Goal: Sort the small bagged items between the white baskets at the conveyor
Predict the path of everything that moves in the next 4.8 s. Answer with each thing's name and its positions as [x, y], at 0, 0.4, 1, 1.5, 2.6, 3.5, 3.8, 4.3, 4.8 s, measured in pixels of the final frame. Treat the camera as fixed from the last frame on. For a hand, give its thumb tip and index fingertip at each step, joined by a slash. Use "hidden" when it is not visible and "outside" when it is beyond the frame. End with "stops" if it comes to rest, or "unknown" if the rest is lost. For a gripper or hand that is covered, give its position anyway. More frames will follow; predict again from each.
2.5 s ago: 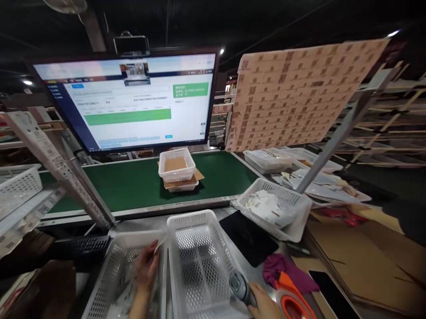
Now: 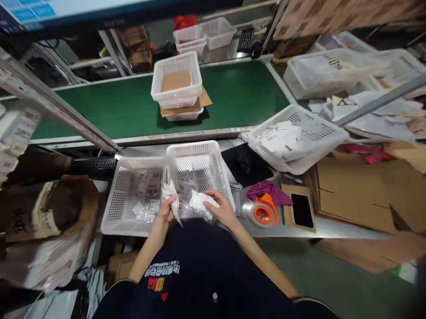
bunch of small white-labelled bags: [172, 198] [170, 198] [180, 204] [179, 208] [179, 214] [172, 206] [170, 203] [186, 198] hidden
small clear bag with white label: [202, 203] [214, 178] hidden hidden hidden hidden hidden hidden hidden
small clear bag with white label: hidden hidden [207, 200] [208, 186] hidden hidden hidden hidden hidden
left hand: [177, 197]/[179, 193] [174, 194]/[177, 195] [186, 203]/[185, 198] [185, 203]/[184, 200] [177, 197]/[175, 190] unknown
right hand: [203, 200]/[204, 192] [214, 175]/[217, 168] [206, 194]/[205, 194] [212, 187]/[214, 189] [203, 189]/[203, 184] [192, 193]/[191, 187] [206, 180]/[207, 179] [206, 187]/[207, 178] [224, 192]/[228, 187]

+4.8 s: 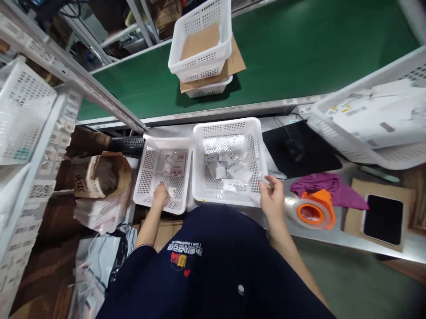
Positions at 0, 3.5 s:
clear bag with pink label: [172, 165] [215, 155]
left hand: [168, 193]/[165, 185] [190, 145]/[187, 142]
right hand: [260, 182]/[266, 176] [250, 189]/[245, 183]

